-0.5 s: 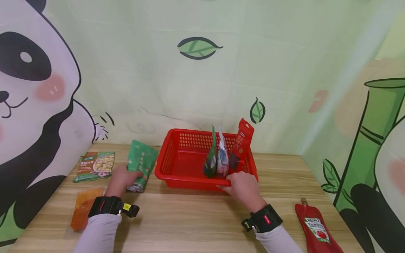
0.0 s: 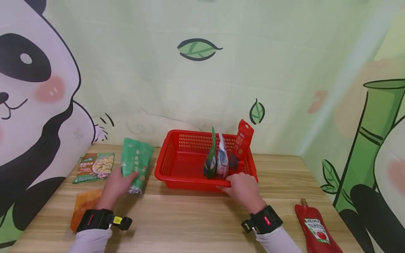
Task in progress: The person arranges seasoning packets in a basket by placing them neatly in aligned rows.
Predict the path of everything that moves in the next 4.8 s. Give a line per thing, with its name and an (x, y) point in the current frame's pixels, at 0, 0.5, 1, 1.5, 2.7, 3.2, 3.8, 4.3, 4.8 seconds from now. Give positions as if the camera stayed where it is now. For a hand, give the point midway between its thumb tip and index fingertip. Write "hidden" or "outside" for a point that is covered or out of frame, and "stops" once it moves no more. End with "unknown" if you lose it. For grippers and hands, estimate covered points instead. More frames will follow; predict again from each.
green stand-up salt pouch: (136, 165) (130, 152) (165, 160) (194, 169) (213, 178) (221, 170) (225, 166) (215, 167) (197, 171)
left hand: (138, 168) (138, 158) (169, 165) (195, 173) (205, 181) (204, 177) (211, 178) (211, 176) (201, 167)
right hand: (220, 184) (220, 183) (214, 179) (209, 172) (203, 173) (209, 167) (212, 164) (217, 171) (207, 173)

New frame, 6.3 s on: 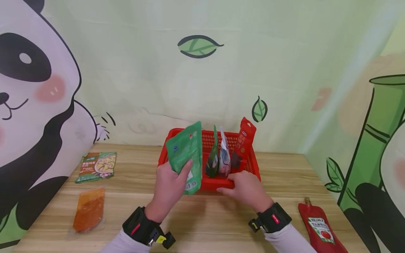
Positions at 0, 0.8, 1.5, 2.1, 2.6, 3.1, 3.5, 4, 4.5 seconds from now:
green stand-up salt pouch: (187, 157) (192, 141) (197, 144) (197, 147) (199, 145) (200, 146) (201, 149) (202, 152) (202, 153)
left hand: (191, 157) (194, 141) (196, 145) (196, 145) (198, 146) (201, 148) (202, 150) (204, 156) (205, 157)

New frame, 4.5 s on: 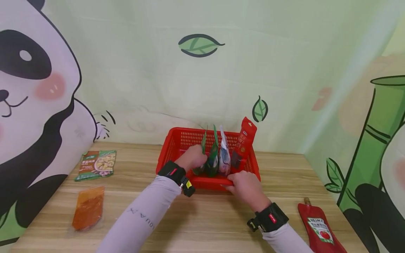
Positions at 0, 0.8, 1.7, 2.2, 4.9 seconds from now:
green stand-up salt pouch: (202, 153) (199, 154) (191, 156) stops
left hand: (205, 156) (195, 158) (189, 179) stops

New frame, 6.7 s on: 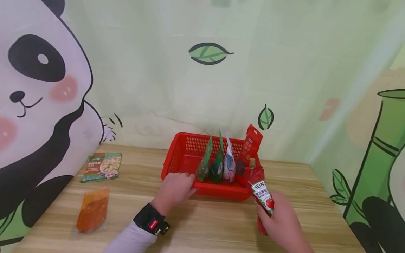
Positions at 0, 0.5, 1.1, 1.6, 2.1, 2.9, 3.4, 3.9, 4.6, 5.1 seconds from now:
red Heinz ketchup pouch: (261, 195) (237, 190) (226, 183) (217, 184) (213, 188) (212, 194) (210, 198) (208, 196) (216, 178) (215, 169)
left hand: (192, 182) (191, 181) (196, 181) (207, 170) (207, 164) (210, 166) (214, 168) (212, 166) (205, 158) (219, 166)
right hand: (253, 197) (232, 191) (222, 185) (215, 185) (209, 188) (207, 190) (200, 199) (199, 195) (204, 178) (206, 188)

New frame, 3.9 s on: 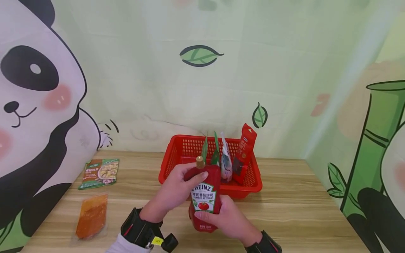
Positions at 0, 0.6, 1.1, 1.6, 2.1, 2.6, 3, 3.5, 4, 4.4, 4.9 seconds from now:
red Heinz ketchup pouch: (204, 196) (212, 178) (210, 169) (203, 161) (200, 180) (186, 174) (188, 162) (184, 154) (187, 156) (190, 158) (189, 159)
left hand: (207, 166) (199, 158) (213, 166) (205, 166) (196, 166) (186, 157) (187, 148) (186, 138) (189, 142) (191, 145) (191, 148)
right hand: (196, 196) (201, 179) (202, 189) unknown

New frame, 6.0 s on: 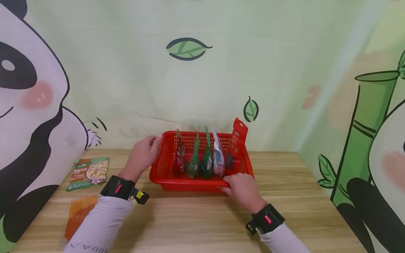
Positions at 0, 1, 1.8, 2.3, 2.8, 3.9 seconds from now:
green and brown Knorr seasoning packet: (89, 174) (91, 171) (90, 172) (92, 174) (96, 174) (129, 157)
left hand: (163, 139) (91, 171) (84, 173) (90, 174) (96, 170) (131, 158)

